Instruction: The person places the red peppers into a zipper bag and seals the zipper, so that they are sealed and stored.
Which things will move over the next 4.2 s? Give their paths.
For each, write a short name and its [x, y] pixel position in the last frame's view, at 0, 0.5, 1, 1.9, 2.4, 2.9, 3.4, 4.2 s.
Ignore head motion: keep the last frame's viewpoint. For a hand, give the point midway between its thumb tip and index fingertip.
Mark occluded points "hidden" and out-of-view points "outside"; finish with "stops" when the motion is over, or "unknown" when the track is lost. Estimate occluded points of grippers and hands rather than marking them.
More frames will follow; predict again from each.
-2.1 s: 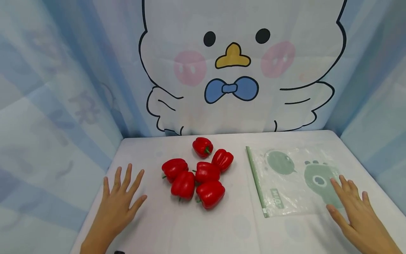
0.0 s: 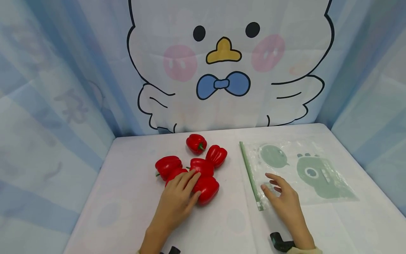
red bell pepper: [207, 190] [207, 190] [210, 187] [223, 182] [236, 177] [247, 169] [248, 168] [253, 170]
left hand: [202, 183] [209, 187] [212, 190] [224, 184] [235, 173] [246, 164] [246, 162] [253, 169]
right hand: [264, 179] [255, 183] [255, 186] [262, 185] [261, 188] [262, 188] [267, 182] [273, 179]

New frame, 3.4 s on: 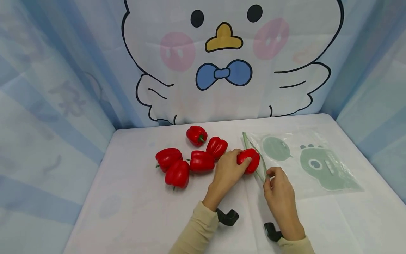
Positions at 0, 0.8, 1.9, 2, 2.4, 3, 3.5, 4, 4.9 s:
red bell pepper: [249, 161] [254, 163] [261, 153] [262, 152] [265, 151] [270, 150] [276, 150] [275, 153] [275, 153]
left hand: [247, 155] [254, 162] [261, 153] [261, 153] [263, 151] [266, 151] [267, 154] [267, 158] [260, 164]

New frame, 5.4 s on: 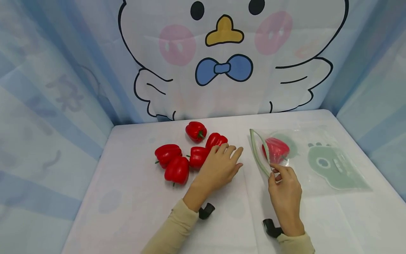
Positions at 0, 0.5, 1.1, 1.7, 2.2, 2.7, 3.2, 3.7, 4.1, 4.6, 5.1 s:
red bell pepper: [199, 157] [199, 157] [199, 157] [205, 158] [208, 158] [212, 156] [215, 155] [218, 154] [224, 151] [233, 152] [245, 152]
left hand: [241, 157] [218, 148] [206, 156] [204, 159] [207, 159] [211, 155] [213, 155] [219, 153] [224, 149] [233, 149] [245, 149]

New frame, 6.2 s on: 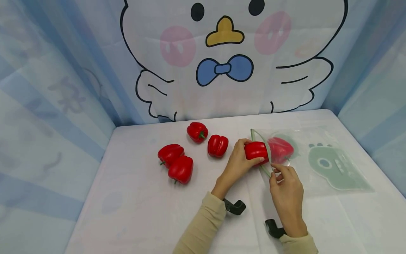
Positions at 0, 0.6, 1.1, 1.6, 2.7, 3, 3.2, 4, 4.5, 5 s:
red bell pepper: [258, 153] [261, 154] [264, 154] [270, 152] [279, 151] [280, 150] [281, 151] [283, 154] stops
left hand: [256, 149] [258, 152] [260, 154] [264, 151] [271, 150] [273, 150] [273, 151] [267, 152] [256, 152] [242, 143]

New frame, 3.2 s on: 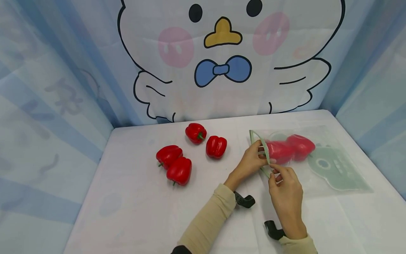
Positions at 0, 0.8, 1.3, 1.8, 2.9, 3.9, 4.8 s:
red bell pepper: [216, 147] [216, 147] [216, 147] [216, 147] [218, 146] [222, 146] [236, 146]
left hand: [272, 152] [265, 153] [255, 153] [241, 144] [219, 139] [222, 143] [233, 140]

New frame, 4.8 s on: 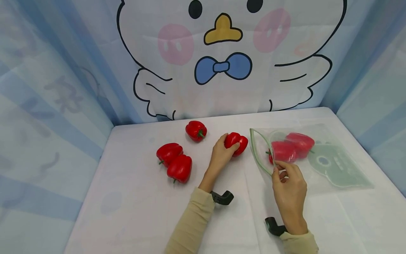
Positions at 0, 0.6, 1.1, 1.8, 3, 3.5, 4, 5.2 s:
red bell pepper: [236, 144] [247, 145] [256, 149] [262, 150] [267, 151] [269, 152] [271, 153] [272, 153]
left hand: [234, 138] [244, 139] [254, 143] [260, 148] [262, 152] [263, 155] [264, 156] [257, 152]

